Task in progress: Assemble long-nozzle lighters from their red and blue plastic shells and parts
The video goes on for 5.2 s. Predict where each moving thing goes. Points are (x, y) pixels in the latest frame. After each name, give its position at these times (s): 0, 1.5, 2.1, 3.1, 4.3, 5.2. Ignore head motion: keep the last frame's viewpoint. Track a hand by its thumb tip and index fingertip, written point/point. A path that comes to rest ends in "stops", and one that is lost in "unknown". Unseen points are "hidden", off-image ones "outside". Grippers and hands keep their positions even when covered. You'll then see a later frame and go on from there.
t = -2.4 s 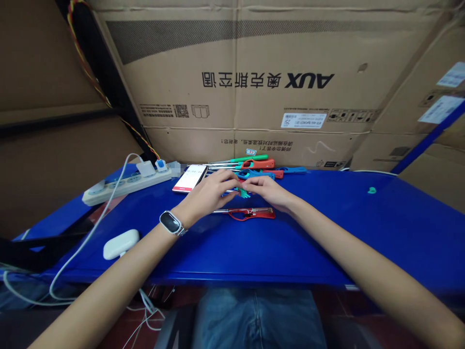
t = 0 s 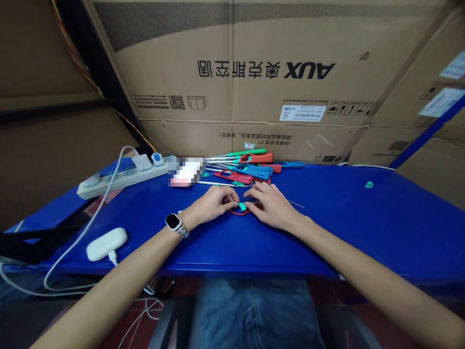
red plastic cover shell: (236, 177) (236, 177) (229, 176) (245, 197) (246, 205) (249, 204)
left hand: (239, 204)/(238, 206) (235, 210)/(236, 212) (226, 192)/(224, 198) (229, 184)/(227, 189) (230, 211)/(231, 206) (234, 205)/(234, 204)
right hand: (245, 204)/(244, 200) (244, 207)/(240, 204) (233, 178)/(238, 175) (254, 200)/(249, 192) (247, 212)/(244, 203) (250, 210)/(252, 203)

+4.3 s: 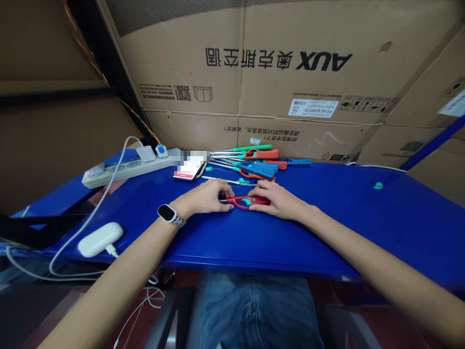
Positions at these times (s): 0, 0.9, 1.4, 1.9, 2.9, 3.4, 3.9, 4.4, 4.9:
red long-nozzle lighter body: (248, 204) (250, 201) (248, 200) (252, 187) (204, 172) (221, 184) (225, 186) (226, 188) (226, 190)
green plastic trigger: (247, 203) (248, 203) (249, 196) (251, 189) hidden hidden hidden hidden hidden
red plastic cover shell: (251, 201) (253, 200) (250, 199) (255, 186) (204, 170) (220, 182) (225, 185) (226, 188) (226, 189)
green nozzle collar: hidden hidden hidden hidden hidden (259, 179) (279, 173) (273, 179) (274, 180)
left hand: (233, 207)/(235, 202) (239, 201)/(238, 200) (237, 200)/(236, 198) (231, 171)/(227, 167) (220, 167)/(215, 179) (232, 184)/(230, 189) (235, 189)/(231, 195) (237, 191)/(229, 198) (237, 192)/(227, 200)
right hand: (251, 208)/(248, 199) (254, 207)/(257, 199) (257, 205)/(261, 205) (259, 194)/(262, 196) (220, 186)/(218, 182) (256, 178)/(260, 180) (279, 166)/(278, 173) (273, 171)/(273, 178) (274, 174)/(275, 178)

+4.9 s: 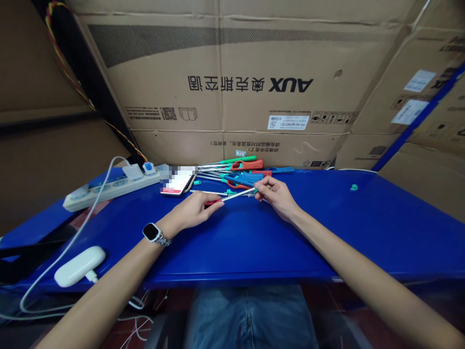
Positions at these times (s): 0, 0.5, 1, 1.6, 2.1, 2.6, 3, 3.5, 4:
green nozzle collar: (256, 190) (258, 190) (259, 186) (257, 189) (257, 189) (266, 190) (259, 188) (256, 189) (252, 195)
left hand: (224, 204)/(214, 213) (224, 204)/(216, 212) (224, 203)/(220, 209) (221, 201)/(217, 205) (222, 202)/(216, 207) (230, 204)/(225, 203) (223, 201)/(218, 204) (224, 202)/(215, 207) (227, 203)/(220, 206)
right hand: (255, 185)/(258, 188) (255, 186)/(258, 188) (259, 179)/(259, 185) (255, 190)/(259, 190) (255, 189)/(260, 189) (250, 187)/(251, 192) (259, 179)/(268, 198) (254, 180)/(263, 198) (250, 187)/(255, 205)

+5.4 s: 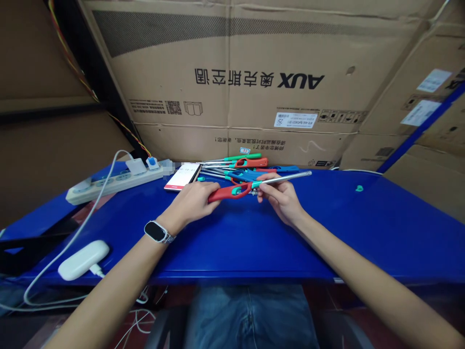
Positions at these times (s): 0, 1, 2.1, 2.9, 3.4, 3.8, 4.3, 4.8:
red long-nozzle lighter body: (231, 193) (241, 199) (245, 187) (237, 211) (236, 211) (232, 213) stops
green plastic trigger: (237, 191) (246, 196) hidden (228, 212) (229, 211) (223, 210) stops
red plastic cover shell: (227, 193) (239, 200) (248, 188) (240, 209) (240, 210) (235, 212) stops
green nozzle collar: (256, 185) (259, 186) (229, 175) hidden hidden (206, 218) stops
purple-handled screwdriver: hidden (293, 211) (293, 211) (293, 211) (270, 196) (251, 188) (235, 177) (244, 174)
left hand: (219, 199)/(220, 197) (232, 209)/(231, 214) (205, 181)/(207, 190) (235, 217)/(235, 211) (241, 218)/(238, 209) (234, 191)/(234, 192) (210, 183)/(222, 181) (220, 191)/(226, 190)
right hand: (260, 185)/(259, 181) (259, 174)/(268, 199) (246, 198)/(245, 192) (245, 213)/(243, 205) (265, 200)/(267, 197) (247, 165)/(253, 170) (230, 174)/(234, 177) (241, 170)/(244, 173)

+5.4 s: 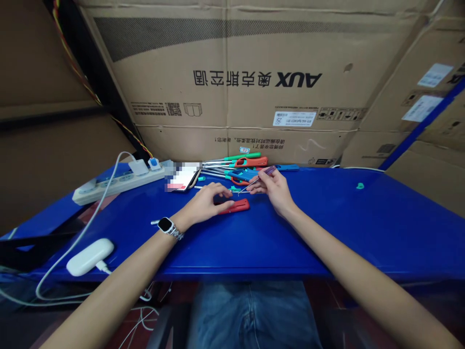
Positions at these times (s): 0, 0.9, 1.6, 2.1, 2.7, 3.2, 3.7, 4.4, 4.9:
purple-handled screwdriver: (259, 178) (257, 179) (255, 179) (251, 181) stops
left hand: (234, 202)/(232, 199) (239, 199)/(238, 201) (243, 212)/(242, 206) (242, 212)/(241, 205) (253, 172)/(248, 172) (249, 171)/(251, 174) (256, 169)/(252, 172) stops
right hand: (257, 169)/(260, 175) (254, 173)/(259, 175) (249, 178)/(253, 181) (243, 181)/(250, 185) (241, 181)/(245, 183) (245, 178)/(239, 182) (243, 181)/(250, 183) (246, 179)/(244, 180) (245, 179)/(246, 175)

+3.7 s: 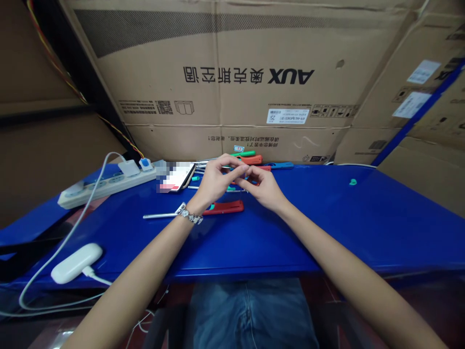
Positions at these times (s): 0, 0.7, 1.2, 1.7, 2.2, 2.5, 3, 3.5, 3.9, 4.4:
red long-nozzle lighter body: (218, 208) (218, 208) (218, 208) (218, 208) (218, 208) (218, 208) (227, 207) stops
left hand: (249, 167)/(246, 171) (246, 168)/(249, 169) (245, 166)/(247, 170) (249, 170)/(252, 170) (247, 168)/(244, 172) (244, 167)/(246, 169) (238, 200)/(235, 194) (240, 209)/(240, 203) stops
right hand: (236, 180)/(244, 182) (238, 178)/(237, 179) (238, 178)/(239, 174) (236, 180)/(238, 175) (235, 180)/(246, 179) (237, 178)/(239, 179) (234, 178)/(242, 171) (239, 170)/(239, 171) (238, 165)/(247, 167) (230, 171)/(234, 174)

